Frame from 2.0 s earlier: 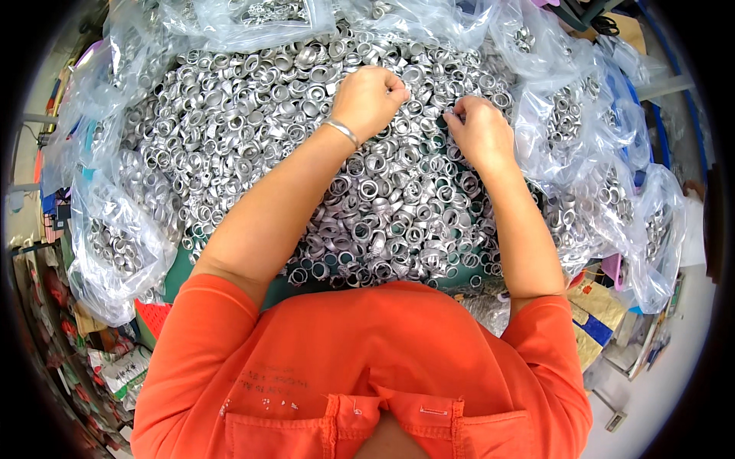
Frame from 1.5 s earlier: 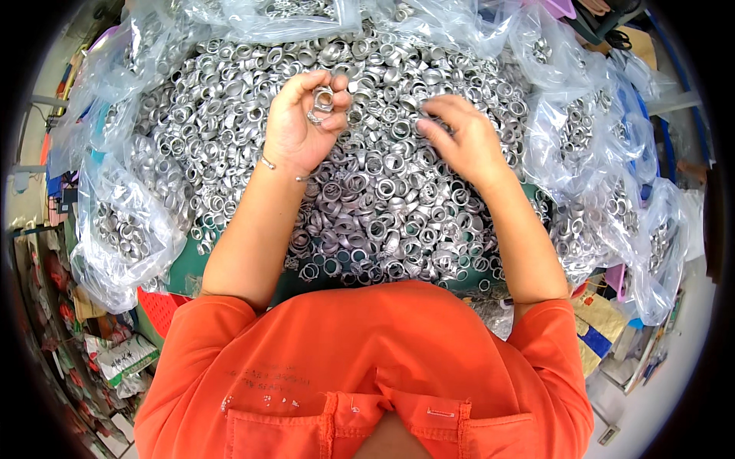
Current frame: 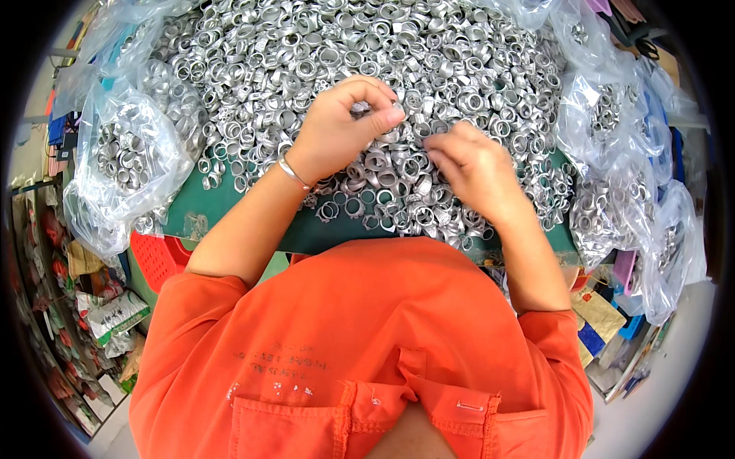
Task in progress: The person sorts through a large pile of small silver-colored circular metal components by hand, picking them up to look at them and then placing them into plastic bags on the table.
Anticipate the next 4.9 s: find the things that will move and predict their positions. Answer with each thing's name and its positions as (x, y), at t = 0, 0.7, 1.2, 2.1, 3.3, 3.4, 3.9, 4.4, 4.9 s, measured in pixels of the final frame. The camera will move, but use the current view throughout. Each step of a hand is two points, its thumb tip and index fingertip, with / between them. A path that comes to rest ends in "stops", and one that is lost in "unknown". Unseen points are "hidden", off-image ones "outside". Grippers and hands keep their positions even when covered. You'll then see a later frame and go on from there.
handful of silver rings: (361, 110) (362, 128) (364, 140) (584, 153) hidden hidden hidden hidden hidden
left hand: (395, 115)/(386, 115) (397, 163)/(400, 150) (387, 149)/(387, 134) (403, 120)/(411, 108) (403, 103)/(400, 94) (407, 83)/(405, 75) (421, 68)/(426, 64) (461, 102)/(456, 89) (463, 58)/(461, 50)
right hand: (439, 156)/(436, 147) (415, 183)/(426, 176) (413, 197)/(419, 187) (605, 150)/(587, 124) (502, 71)/(504, 69) (497, 69)/(499, 66) (473, 76)/(466, 69) (475, 83)/(468, 73) (494, 63)/(495, 61)

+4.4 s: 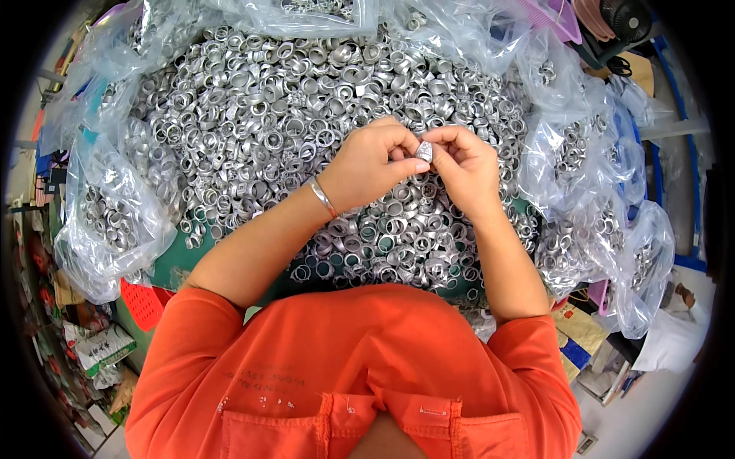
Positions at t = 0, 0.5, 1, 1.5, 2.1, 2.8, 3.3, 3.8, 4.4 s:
small bunch of silver rings: (424, 151) (435, 134) (445, 119) (460, 159) (447, 180) (440, 215) (438, 224) hidden hidden
silver metal ring: hidden hidden (403, 125) (326, 141) (93, 188) hidden hidden hidden hidden
left hand: (420, 165)/(414, 151) (425, 111)/(423, 103) (404, 119)/(401, 112) (309, 138)/(317, 123) (98, 175)/(88, 169) (132, 82)/(116, 80) (193, 96)/(184, 88) (138, 69)/(158, 62) outside
right hand: (434, 143)/(427, 134) (455, 115)/(457, 112) (450, 121)/(441, 117) (468, 151)/(456, 139) (438, 152)/(438, 158) (429, 188)/(431, 192) (428, 196)/(429, 200) (419, 199)/(421, 202) (432, 208)/(434, 212)

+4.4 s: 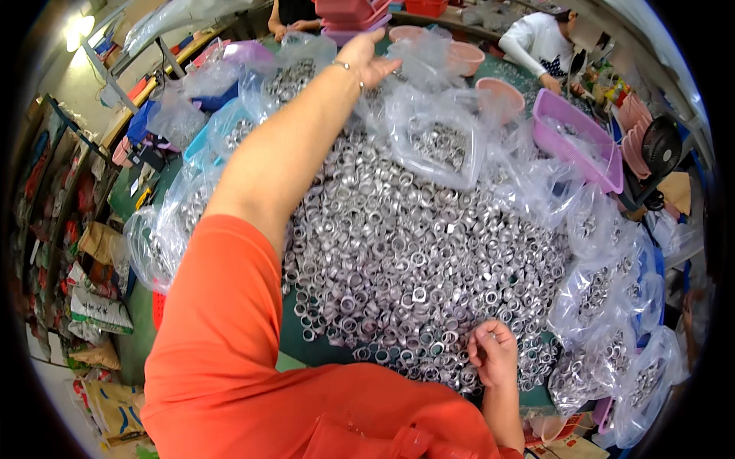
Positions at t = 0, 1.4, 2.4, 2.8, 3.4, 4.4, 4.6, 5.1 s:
small bunch of silver rings: hidden hidden (498, 321) (520, 327) (517, 330) hidden hidden hidden
silver metal ring: hidden hidden (374, 209) (396, 238) (432, 287) (438, 301) (448, 319) (445, 318)
silver metal ring: hidden hidden hidden hidden hidden hidden (467, 311) (490, 339)
left hand: (383, 30)/(382, 45) (358, 176)/(349, 169) (366, 215)/(376, 200) (390, 232)/(406, 216) (425, 295)/(439, 276) (440, 303)/(449, 284) (457, 318)/(462, 305) (452, 311)/(461, 308)
right hand: (480, 328)/(481, 331) (475, 330)/(476, 332) (517, 312)/(504, 299) (547, 318)/(528, 304) (522, 335)/(531, 309) (646, 383)/(655, 380) (514, 349)/(526, 332) (480, 350)/(496, 325)

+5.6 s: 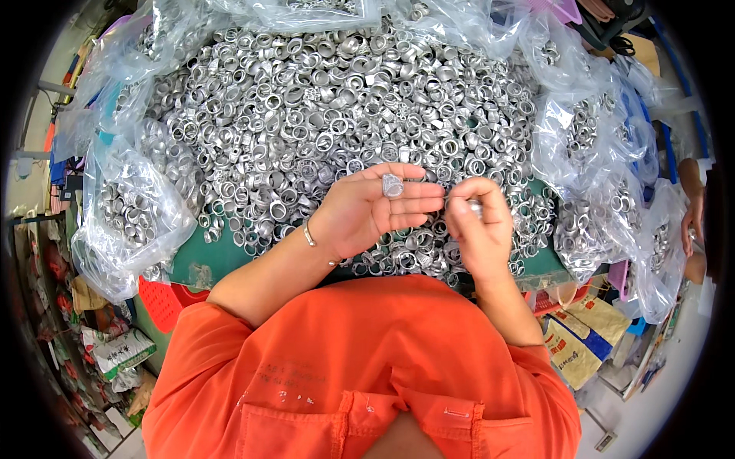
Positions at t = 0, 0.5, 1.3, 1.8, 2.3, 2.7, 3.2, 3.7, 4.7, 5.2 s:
silver metal ring: (473, 208) (472, 205) (471, 202) (460, 196) (451, 195) (674, 240) hidden hidden hidden hidden
silver metal ring: hidden hidden hidden (267, 158) (322, 161) (333, 162) (329, 166) (323, 170) hidden hidden
left hand: (395, 185)/(419, 174) (126, 173)/(122, 157) (145, 136)/(130, 129) (282, 164)/(270, 141) (319, 171)/(323, 151) (328, 163)/(336, 151) (328, 169)/(330, 153) (326, 165)/(325, 157) (200, 98)/(196, 99) (219, 83)/(229, 86)
right hand: (456, 205)/(456, 192) (443, 205)/(440, 195) (454, 205)/(454, 181) (446, 206)/(454, 178) (431, 204)/(440, 185) (670, 228)/(673, 231) (451, 199)/(464, 164) (440, 199)/(438, 193) (448, 195)/(449, 186) (447, 197)/(449, 186)

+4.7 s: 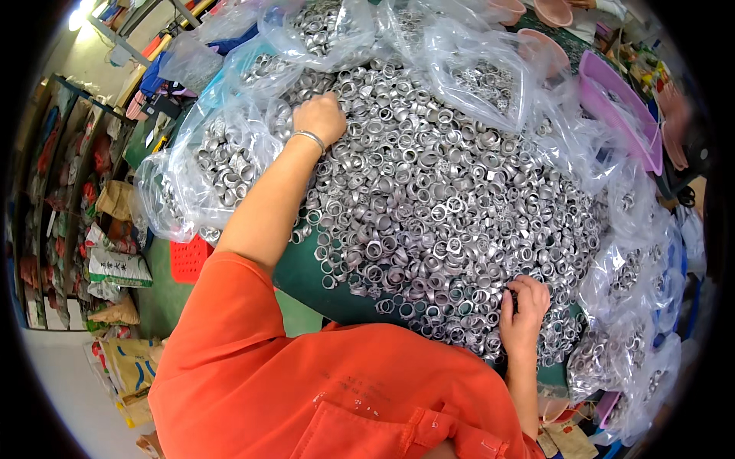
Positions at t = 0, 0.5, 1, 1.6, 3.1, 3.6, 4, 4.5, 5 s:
silver metal ring: hidden hidden hidden hidden (490, 159) (506, 240) (554, 299) hidden hidden
silver metal ring: hidden hidden hidden hidden hidden hidden hidden (486, 274) (478, 314)
left hand: (340, 109)/(334, 107) (376, 113)/(382, 120) (466, 199)/(460, 188) (338, 94)/(336, 90) (430, 208)/(432, 183) (478, 259)/(487, 241) (470, 275)/(472, 267) (489, 272)/(491, 268) (472, 308)/(468, 305)
right hand: (509, 294)/(513, 287) (508, 295)/(513, 287) (495, 280)/(493, 268) (508, 285)/(508, 275) (495, 160)/(497, 153) (519, 234)/(519, 226) (561, 297)/(567, 292) (657, 377)/(667, 370) (479, 315)/(486, 300)

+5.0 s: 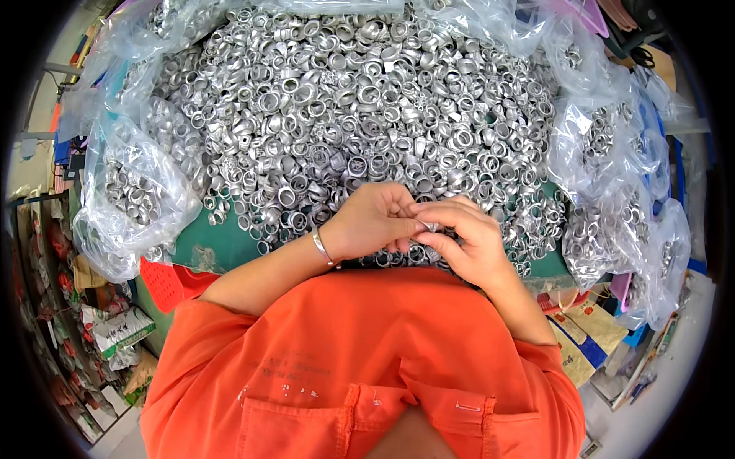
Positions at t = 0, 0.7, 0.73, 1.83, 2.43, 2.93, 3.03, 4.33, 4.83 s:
silver metal ring: (430, 226) (397, 204) (399, 205) hidden hidden hidden hidden hidden hidden
silver metal ring: hidden hidden hidden hidden hidden hidden hidden (506, 204) (670, 251)
left hand: (421, 221)/(416, 219) (398, 197)/(395, 191) (399, 197)/(397, 191) (399, 207)/(400, 192) (408, 215)/(418, 188) (441, 197)/(445, 185) (448, 183)/(455, 172) (123, 161)/(107, 160) (261, 127)/(260, 108)
right hand: (431, 226)/(431, 207) (468, 172)/(459, 163) (468, 173)/(459, 163) (512, 174)/(514, 170) (640, 224)/(648, 210) (590, 210)/(597, 200) (491, 219)/(499, 208) (506, 208)/(511, 196) (670, 254)/(675, 253)

